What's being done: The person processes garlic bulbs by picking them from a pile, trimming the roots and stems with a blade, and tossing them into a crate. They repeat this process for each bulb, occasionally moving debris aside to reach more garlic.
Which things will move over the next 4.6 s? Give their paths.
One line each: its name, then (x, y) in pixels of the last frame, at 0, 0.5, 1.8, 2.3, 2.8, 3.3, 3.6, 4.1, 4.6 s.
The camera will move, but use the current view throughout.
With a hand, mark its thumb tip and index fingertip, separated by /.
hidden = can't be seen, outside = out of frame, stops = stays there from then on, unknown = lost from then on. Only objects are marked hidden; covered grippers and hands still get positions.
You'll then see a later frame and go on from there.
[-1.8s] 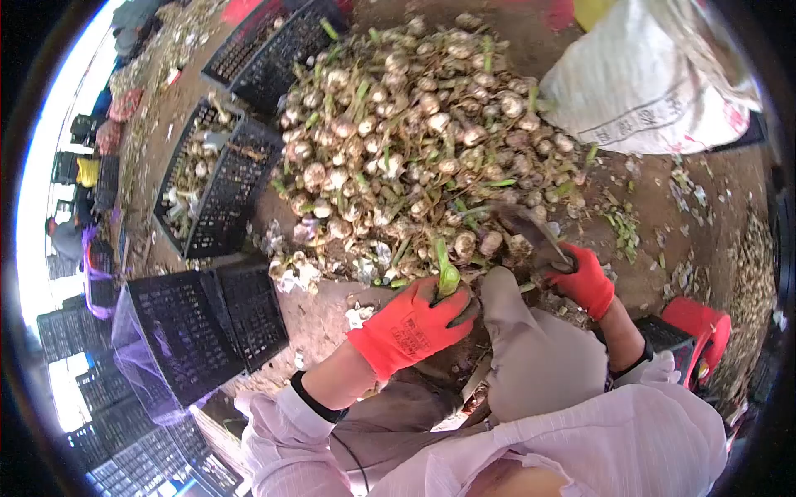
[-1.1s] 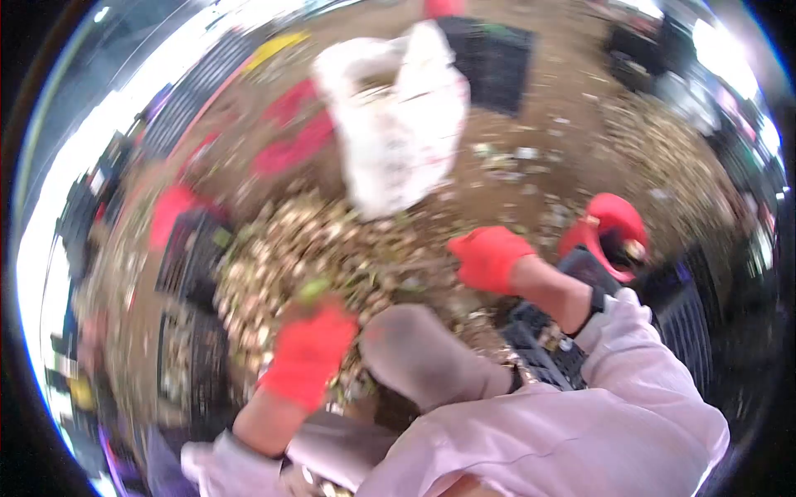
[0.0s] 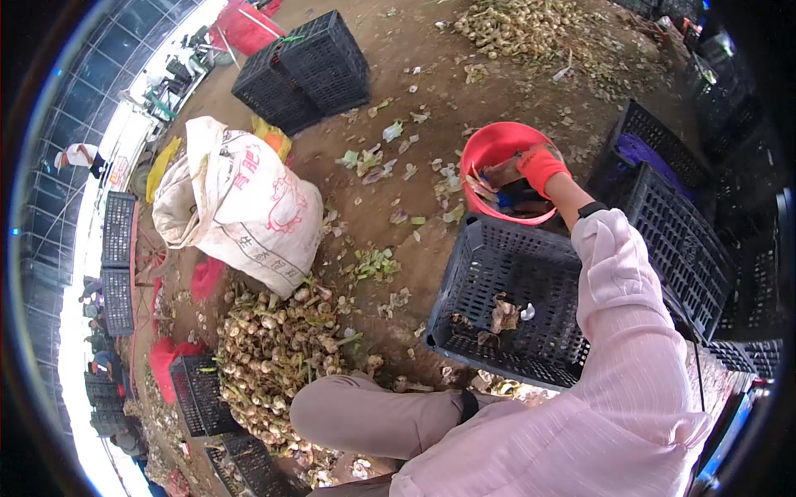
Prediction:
wide cleaver with wooden handle: (504, 171) hidden hidden hidden hidden (340, 245) (238, 368) (257, 347) (312, 335)
left hand: (349, 443)/(343, 434) (360, 464)/(356, 458) outside (367, 482)/(363, 485) outside outside (288, 460)/(284, 458) (296, 448)/(293, 445) (289, 398)/(302, 384)
right hand: (530, 168)/(529, 164) (526, 206)/(526, 193) (535, 172)/(534, 165) (527, 175)/(528, 161) (503, 139)/(502, 144) (323, 244)/(326, 253) (255, 368)/(261, 377) (292, 363)/(305, 378) (329, 382)/(327, 358)

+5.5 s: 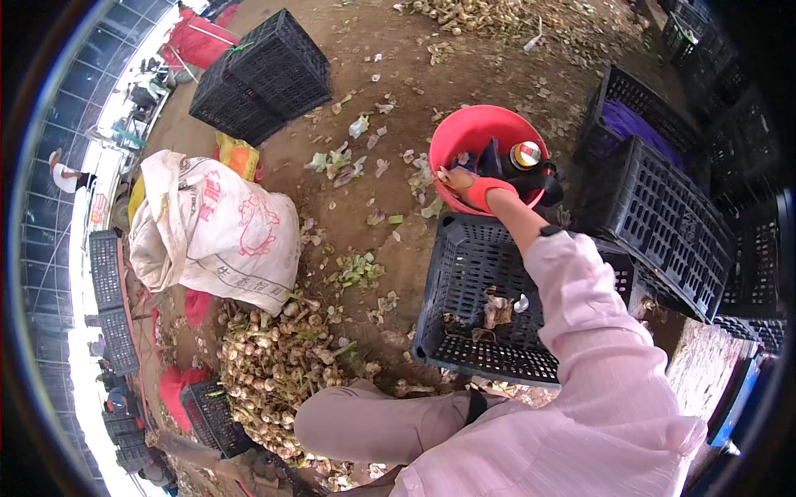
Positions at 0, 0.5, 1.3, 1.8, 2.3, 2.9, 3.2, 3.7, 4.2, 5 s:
wide cleaver with wooden handle: (205, 455) (284, 379) hidden hidden hidden hidden hidden hidden hidden hidden
curved-blade knife: (450, 179) (547, 179) (381, 264) (246, 375) (247, 433) (280, 466) (291, 473) (275, 417) (293, 470) (292, 418)
garlic bulb: hidden hidden hidden hidden (280, 450) (307, 461) (303, 461) (315, 462) (304, 457) (312, 455)
left hand: (256, 454)/(263, 440) (308, 422)/(305, 402) (321, 433)/(317, 399) (284, 452)/(277, 454) (285, 453)/(272, 449) (311, 461)/(301, 459) (305, 460)/(300, 455) (319, 459)/(307, 453) (305, 457)/(301, 451) (313, 454)/(306, 447)
right hand: (471, 199)/(475, 197) (579, 184)/(556, 174) (463, 300)/(428, 271) (275, 377)/(275, 375) (278, 432)/(276, 426) (297, 445)/(289, 441) (306, 445)/(299, 443) (297, 407)/(294, 400) (308, 442)/(304, 440) (312, 404)/(308, 400)

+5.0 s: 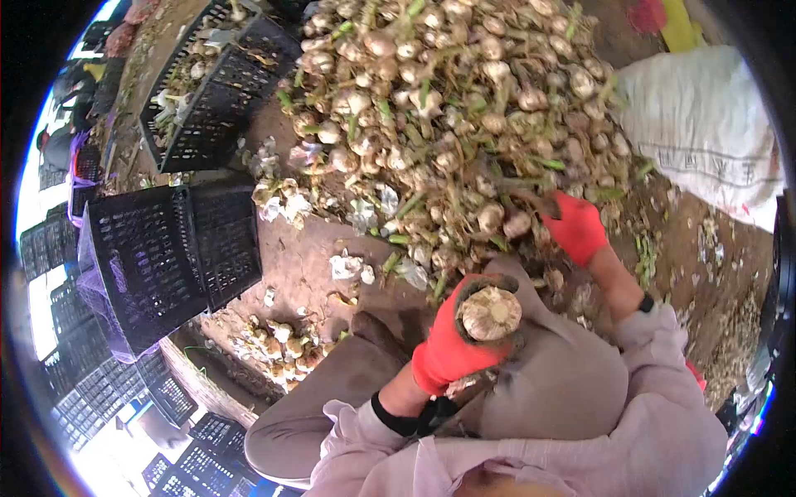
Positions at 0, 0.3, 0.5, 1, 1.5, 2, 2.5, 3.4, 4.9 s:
curved-blade knife: (522, 196) (500, 194) (512, 240) (520, 250) (494, 238) (461, 224) (469, 270) (491, 252) (569, 159)
garlic bulb: (490, 313) (492, 265) (478, 291) (469, 317) hidden hidden hidden hidden hidden
garlic bulb: hidden hidden hidden hidden (317, 165) (405, 208) (474, 223) (475, 234) (267, 264)
left hand: (505, 330)/(494, 277) (491, 288)/(467, 229) (490, 314)/(486, 264) (454, 343)/(475, 315) (346, 187)/(322, 166) (417, 245)/(405, 201) (492, 281)/(467, 219) (500, 287)/(474, 227) (471, 216)/(431, 144)
right hand: (539, 226)/(537, 209) (506, 261)/(500, 233) (522, 279)/(505, 251) (555, 257)/(549, 238) (564, 263)/(568, 243) (510, 238)/(504, 202) (528, 259)/(521, 233) (523, 257)/(515, 232) (532, 209)/(535, 190)

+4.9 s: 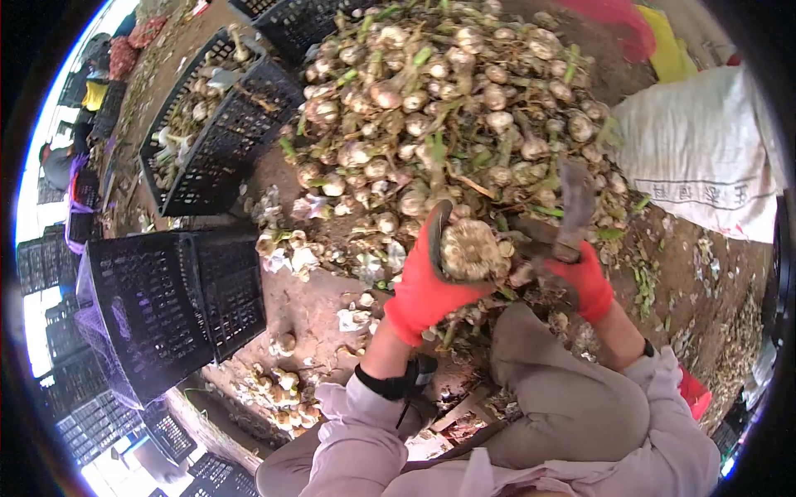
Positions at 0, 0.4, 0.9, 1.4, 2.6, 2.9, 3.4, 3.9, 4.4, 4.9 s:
curved-blade knife: (575, 214) (497, 269) (487, 316) (549, 217) (565, 266) (559, 268) (515, 260) (484, 302) (560, 230) (527, 274)
garlic bulb: (473, 251) (489, 266) (494, 288) (500, 295) hidden hidden hidden hidden hidden hidden
garlic bulb: hidden hidden hidden hidden hidden (422, 143) (462, 262) (495, 276) (514, 308) (502, 297)
left hand: (489, 281)/(447, 209) (512, 299)/(481, 239) (516, 316)/(491, 260) (519, 329)/(485, 256) (405, 286)/(382, 273) (440, 160)/(417, 134) (454, 291)/(452, 250) (518, 304)/(494, 254) (535, 338)/(518, 271) (513, 330)/(519, 283)
right hand: (542, 264)/(543, 246) (531, 294)/(527, 262) (540, 306)/(534, 277) (542, 283)/(540, 263) (571, 280)/(577, 262) (562, 287)/(567, 267) (554, 271)/(548, 242) (543, 294)/(537, 264) (569, 255)/(569, 238) (551, 289)/(544, 266)

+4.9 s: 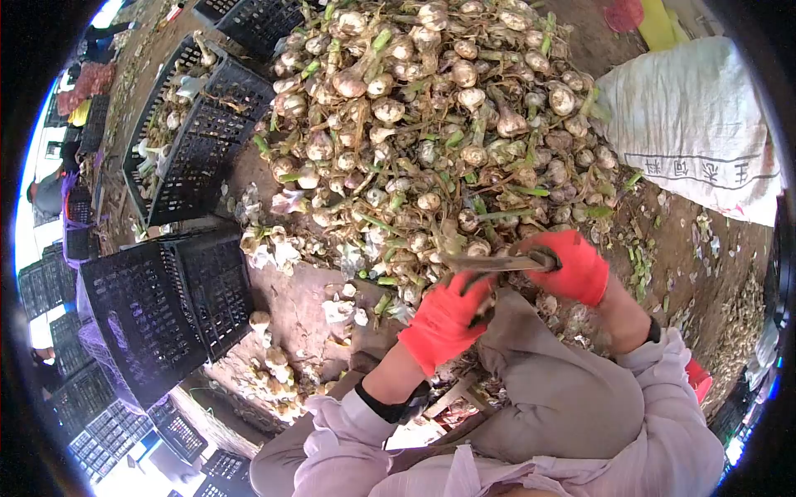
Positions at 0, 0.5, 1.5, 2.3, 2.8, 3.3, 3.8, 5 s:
curved-blade knife: (498, 263) (547, 248) (432, 320) (408, 281) (417, 351) (424, 363) (458, 240) (497, 290)
garlic bulb: (473, 288) (429, 355) hidden hidden hidden hidden hidden hidden
garlic bulb: hidden hidden (322, 273) (397, 331) (430, 318) (431, 328) (446, 320) hidden
left hand: (487, 322)/(490, 273) (424, 384)/(443, 348) (338, 284)/(311, 264) (425, 357)/(383, 305) (462, 343)/(437, 300) (457, 363)/(429, 300) (468, 347)/(427, 289) (334, 266)/(326, 238)
right hand: (525, 279)/(518, 253) (554, 266)/(554, 248) (470, 294)/(458, 277) (446, 334)/(426, 300) (481, 323)/(468, 296) (489, 339)/(476, 311) (479, 299)/(475, 276) (517, 298)/(516, 281)

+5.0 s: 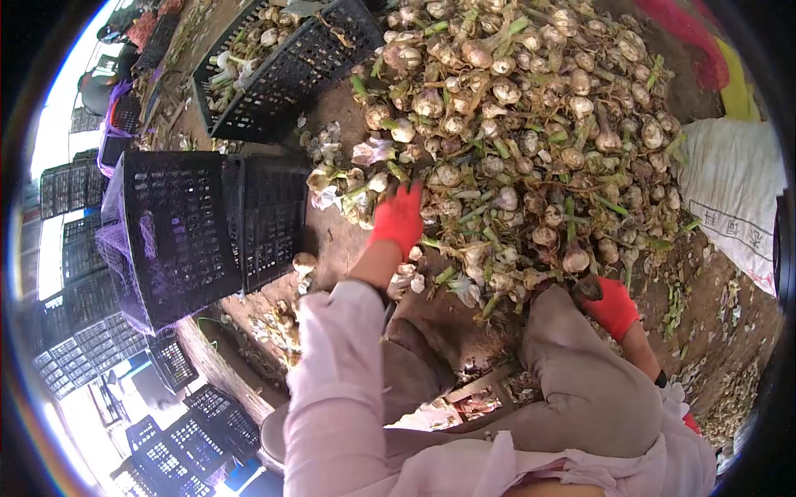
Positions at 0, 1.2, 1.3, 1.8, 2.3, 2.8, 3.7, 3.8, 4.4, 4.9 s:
curved-blade knife: (575, 286) (514, 304) (520, 302) (574, 234) (534, 275) (579, 239) (561, 305) (559, 306) (614, 221) (567, 295)
garlic bulb: (405, 189) (523, 283) (525, 286) (544, 285) (537, 296) (365, 322) hidden hidden hidden hidden
garlic bulb: hidden hidden hidden hidden hidden hidden (564, 277) (568, 280) (569, 292) (559, 300)
left hand: (418, 223)/(415, 193) (544, 306)/(526, 265) (545, 314)/(529, 271) (544, 327)/(533, 245) (533, 335)/(562, 313) (390, 335)/(376, 311) (573, 311)/(562, 256) (578, 314)/(570, 262) (571, 320)/(569, 271) (568, 329)/(569, 286)
right hand: (584, 299)/(586, 284) (562, 307)/(558, 277) (568, 299)/(565, 272) (557, 297)/(554, 262) (582, 289)/(573, 261) (576, 270)/(579, 247) (604, 306)/(601, 276) (602, 308)/(598, 277) (601, 291)/(599, 272) (605, 295)/(605, 276)

